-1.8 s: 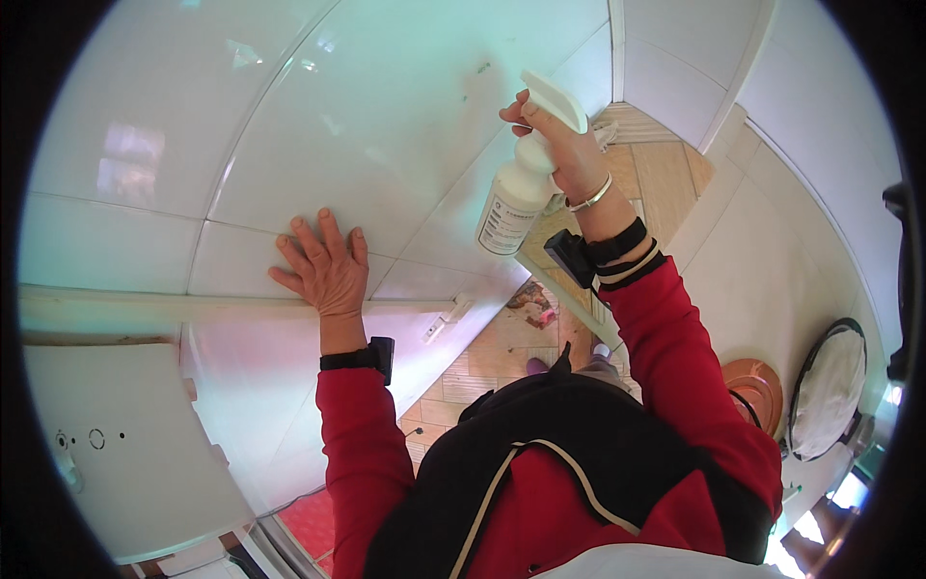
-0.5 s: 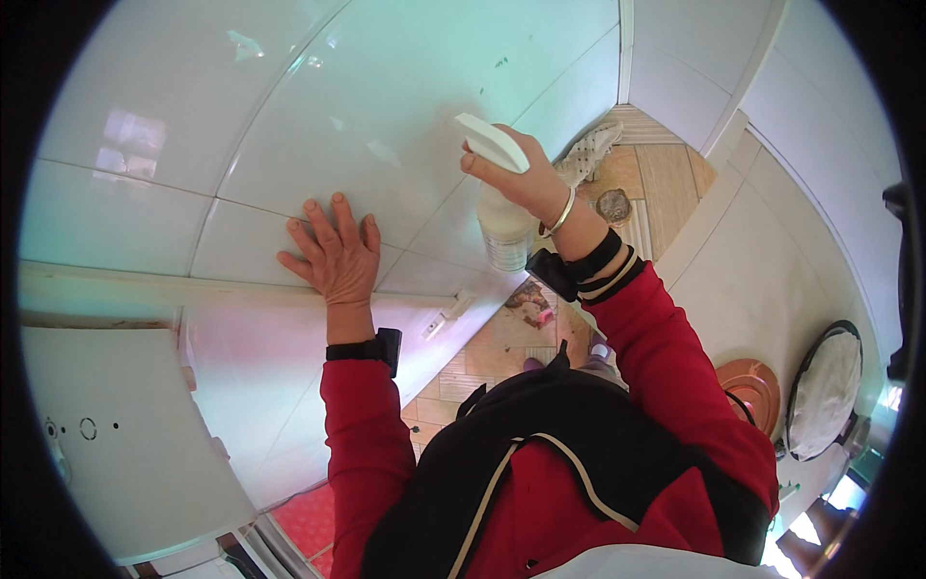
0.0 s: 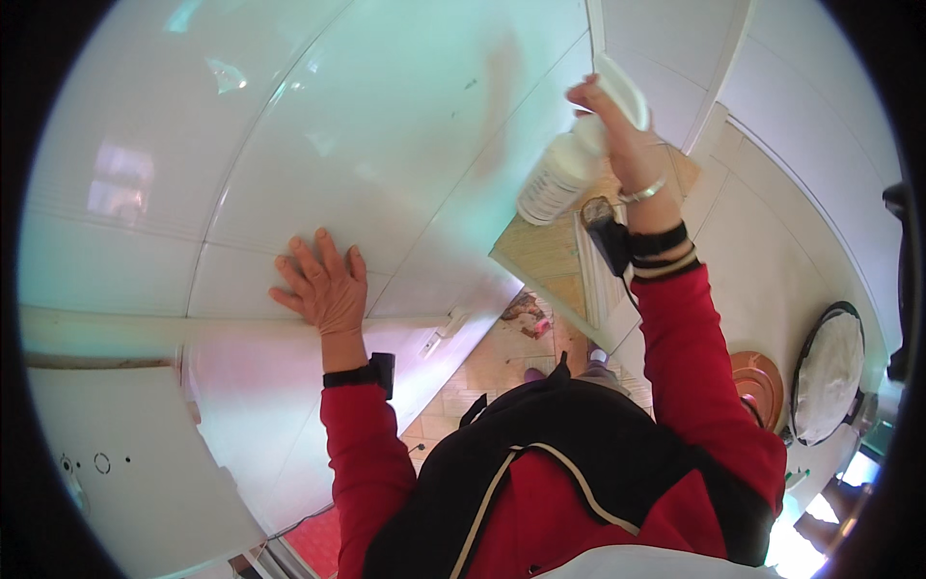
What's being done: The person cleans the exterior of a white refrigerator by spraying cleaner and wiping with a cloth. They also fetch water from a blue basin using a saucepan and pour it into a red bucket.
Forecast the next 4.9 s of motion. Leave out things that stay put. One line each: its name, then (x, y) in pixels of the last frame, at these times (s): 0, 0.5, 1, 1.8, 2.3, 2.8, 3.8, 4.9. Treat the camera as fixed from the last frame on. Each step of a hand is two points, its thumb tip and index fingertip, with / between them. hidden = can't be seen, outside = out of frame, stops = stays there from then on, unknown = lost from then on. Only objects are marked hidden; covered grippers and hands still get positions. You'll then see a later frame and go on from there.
white spray bottle: (569, 166) (758, 219) (743, 252) stops
beige dotted cloth: (568, 168) (568, 168) (568, 168) (553, 174) (542, 139) (541, 156) (529, 97) (469, 190)
left hand: (348, 248)/(320, 230) (341, 252)/(310, 238) (338, 254)/(300, 238) (343, 261)/(299, 249) (344, 261)/(305, 249) (347, 258)/(308, 245) stops
right hand: (591, 86)/(586, 80) (745, 207)/(758, 211) (750, 244)/(766, 240) (556, 164)/(577, 154) (556, 141)/(550, 130) (542, 133)/(548, 129) (531, 83)/(534, 73) (461, 167)/(462, 151)

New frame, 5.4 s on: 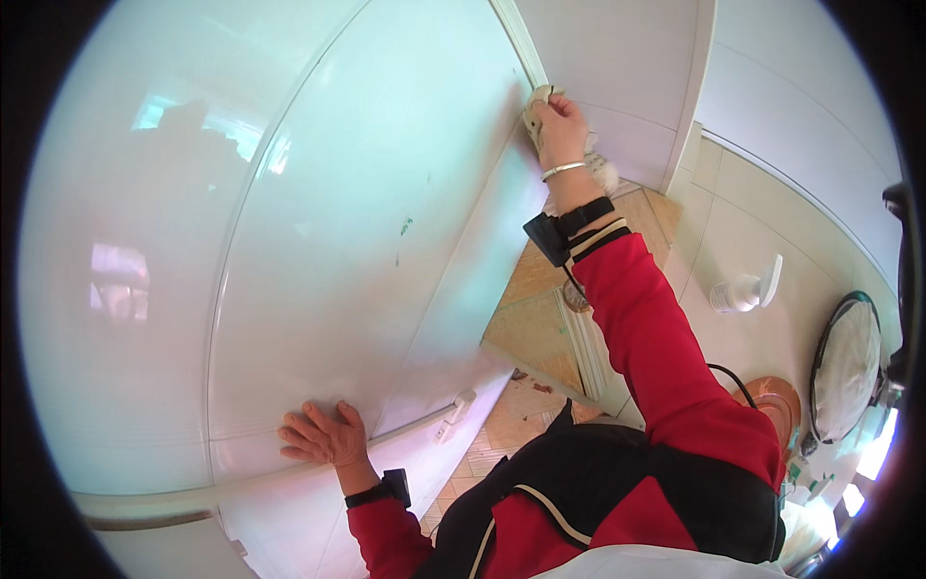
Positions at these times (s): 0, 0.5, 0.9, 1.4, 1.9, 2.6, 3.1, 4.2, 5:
beige dotted cloth: (538, 122) (528, 70) (519, 68) (518, 80) (513, 97) (518, 99) (515, 171) (442, 166) (453, 151)
right hand: (537, 98)/(542, 94) (520, 84)/(523, 82) (521, 89)/(522, 82) (519, 92)/(524, 83) (516, 96)/(517, 91) (520, 96)/(523, 88) (507, 144)/(512, 135) (445, 173)/(448, 158) (446, 189)/(445, 175)

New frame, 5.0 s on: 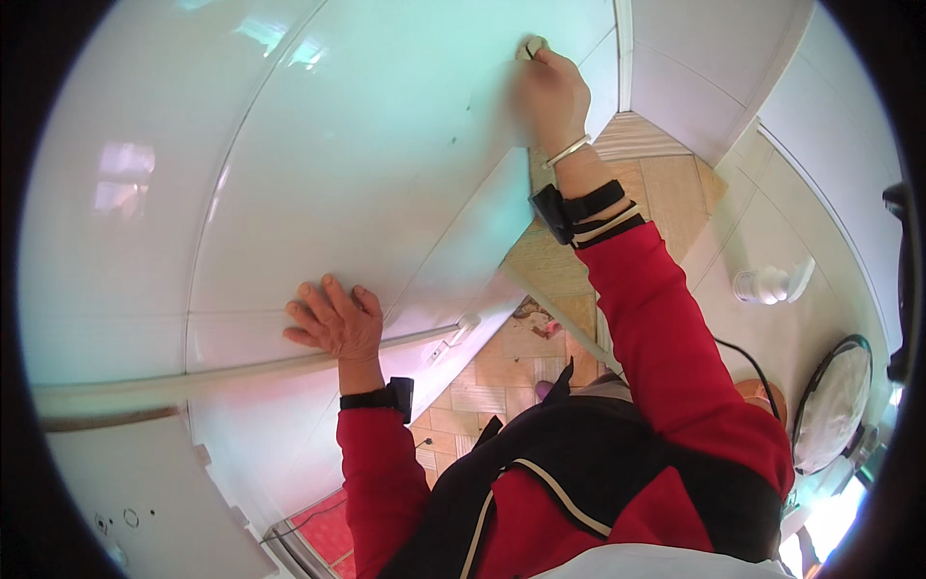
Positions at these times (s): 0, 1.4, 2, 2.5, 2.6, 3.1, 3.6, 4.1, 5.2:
beige dotted cloth: (532, 51) (521, 218) (500, 123) (498, 195) (508, 206) (506, 228) (486, 163) (475, 114) (448, 247)
left hand: (352, 286)/(324, 276) (329, 320)/(292, 315) (330, 319)/(297, 314) (329, 319)/(298, 314) (329, 319)/(299, 314) (328, 321)/(300, 315) (329, 323)/(298, 318) (328, 323)/(299, 318) (331, 317)/(303, 310)
right hand: (517, 85)/(518, 72) (451, 171)/(461, 155) (487, 102)/(491, 100) (419, 180)/(419, 169) (424, 188)/(425, 180) (435, 205)/(437, 198) (481, 120)/(487, 121) (472, 116)/(482, 113) (376, 279)/(370, 279)

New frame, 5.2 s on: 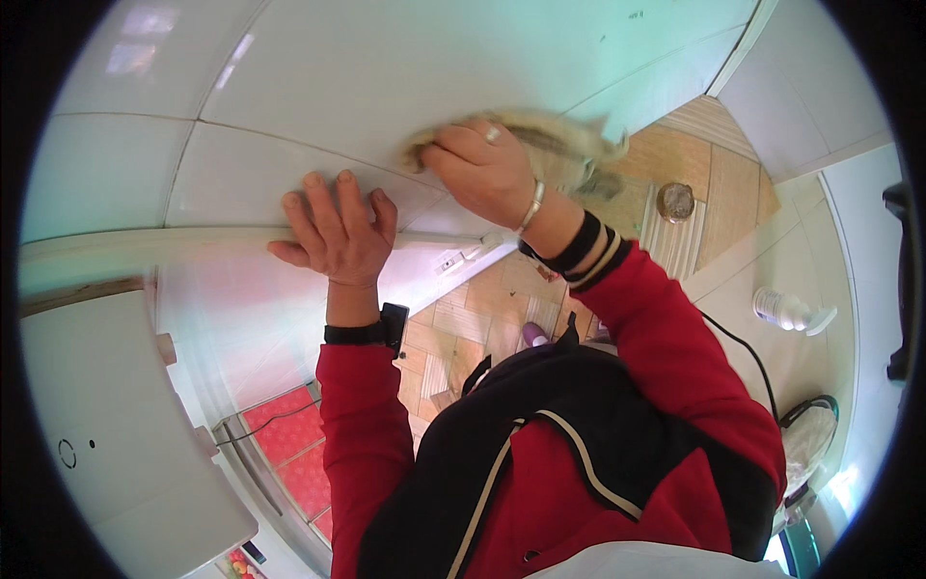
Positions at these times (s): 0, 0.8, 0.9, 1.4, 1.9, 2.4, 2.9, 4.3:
beige dotted cloth: (550, 145) (566, 102) (563, 172) (550, 201) (584, 145) (652, 115) (639, 144) (646, 120)
left hand: (374, 188)/(343, 170) (362, 194)/(326, 180) (361, 194)/(324, 182) (359, 198)/(321, 185) (362, 198)/(328, 183) (356, 204)/(320, 192) (355, 210)/(318, 200) unknown
right hand: (449, 154)/(444, 152) (561, 113)/(571, 106) (614, 107)/(616, 106) (583, 155)/(580, 160) (628, 102)/(625, 106) (702, 60)/(696, 64) (700, 88)/(692, 93) (592, 52)/(600, 41)

